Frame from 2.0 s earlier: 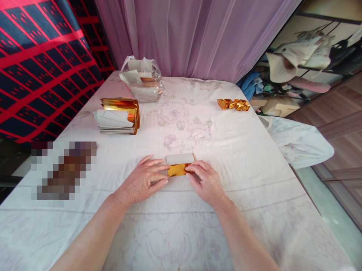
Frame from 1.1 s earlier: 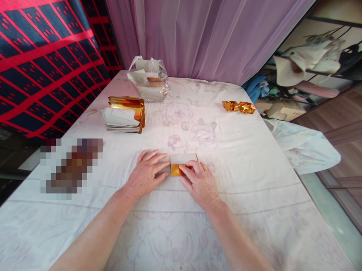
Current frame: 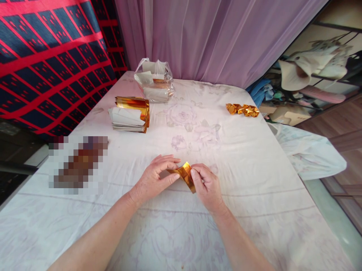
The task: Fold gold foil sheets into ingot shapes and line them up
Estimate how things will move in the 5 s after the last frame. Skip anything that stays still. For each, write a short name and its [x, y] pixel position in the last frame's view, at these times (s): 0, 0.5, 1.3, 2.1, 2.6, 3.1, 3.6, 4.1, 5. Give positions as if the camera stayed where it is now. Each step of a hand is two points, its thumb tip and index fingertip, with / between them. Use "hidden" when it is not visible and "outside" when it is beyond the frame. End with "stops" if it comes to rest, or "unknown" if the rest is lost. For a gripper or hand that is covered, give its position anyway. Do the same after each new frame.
gold foil sheet with white backing: [186, 175] [184, 177] [183, 178] [173, 177] [173, 174] [181, 169] [188, 169] [191, 171] [193, 170]
left hand: [178, 174]/[178, 172] [176, 171]/[176, 174] [179, 175]/[179, 178] [169, 162]/[166, 163] [167, 160]/[166, 154] [167, 164]/[169, 163] [173, 170]/[179, 172] [181, 181]/[185, 182] [183, 183]/[186, 183]
right hand: [193, 170]/[190, 176] [188, 176]/[187, 175] [188, 177]/[186, 178] [185, 181]/[181, 166] [186, 181]/[184, 167] [198, 170]/[195, 166] [206, 169]/[197, 166] [206, 170]/[195, 166] [193, 185]/[189, 182]

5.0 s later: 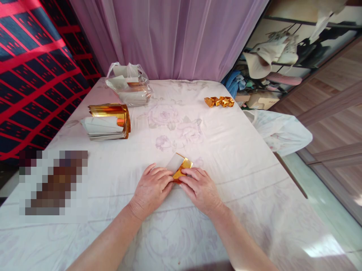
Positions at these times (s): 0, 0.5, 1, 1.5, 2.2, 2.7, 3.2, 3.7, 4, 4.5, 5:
left hand: [171, 182]/[175, 182] [172, 180]/[172, 182] [172, 180]/[172, 182] [171, 179]/[169, 184] stops

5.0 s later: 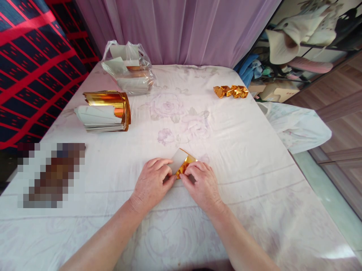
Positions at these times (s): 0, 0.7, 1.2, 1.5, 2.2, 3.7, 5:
left hand: [172, 175]/[170, 179] [172, 175]/[169, 180] [172, 175]/[170, 179] [172, 175]/[171, 177] [172, 175]/[170, 178] [175, 176]/[171, 178] [169, 176]/[173, 172]

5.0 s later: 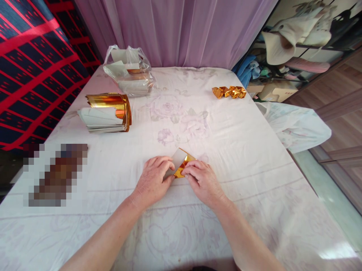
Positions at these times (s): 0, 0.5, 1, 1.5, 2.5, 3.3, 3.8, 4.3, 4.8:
left hand: [169, 175]/[173, 171] [169, 175]/[173, 171] [169, 175]/[173, 173] [168, 175]/[173, 173] [176, 175]/[174, 174] [168, 176]/[174, 174] [172, 177]/[174, 174] [173, 176]/[174, 173] [170, 171]/[172, 172]
right hand: [187, 173]/[182, 175] [178, 175]/[182, 175] [180, 173]/[182, 175] [184, 173]/[181, 174] [186, 173]/[181, 174] [186, 173]/[181, 174] [186, 173]/[182, 174] [201, 164]/[195, 162] [201, 167]/[193, 162]

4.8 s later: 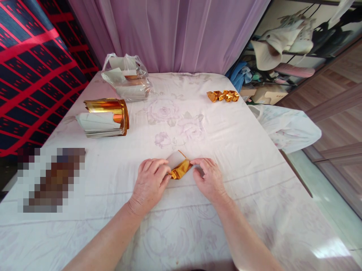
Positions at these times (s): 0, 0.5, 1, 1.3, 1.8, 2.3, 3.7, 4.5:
gold foil sheet with white backing: [179, 166] [176, 167] [170, 164] [169, 164] [170, 165] stops
left hand: [167, 173]/[169, 174] [172, 180]/[172, 177] [166, 180]/[175, 173] [171, 182]/[177, 172] [169, 178]/[173, 173] [170, 176]/[172, 169] [170, 185]/[173, 175] [173, 194]/[176, 177]
right hand: [197, 169]/[190, 164] [194, 171]/[188, 168] [186, 172]/[178, 169] [186, 170]/[179, 164] [188, 174]/[178, 168] [185, 173]/[177, 166] [181, 171]/[180, 173] [181, 170]/[181, 173]

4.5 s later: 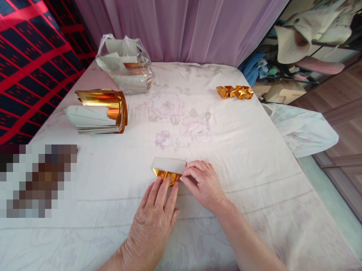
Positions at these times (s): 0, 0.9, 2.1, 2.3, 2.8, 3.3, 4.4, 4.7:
left hand: [173, 204]/[177, 184] [179, 205]/[178, 184] [180, 205]/[178, 184] [180, 206]/[178, 185] [180, 207]/[178, 184] [180, 206]/[178, 185] [172, 202]/[173, 184] [169, 201]/[171, 186]
right hand: [183, 176]/[183, 179] [184, 174]/[182, 176] [185, 174]/[183, 176] [186, 174]/[183, 176] [181, 174]/[183, 174] [185, 170]/[184, 174] [176, 175]/[179, 172] [174, 178]/[179, 172]

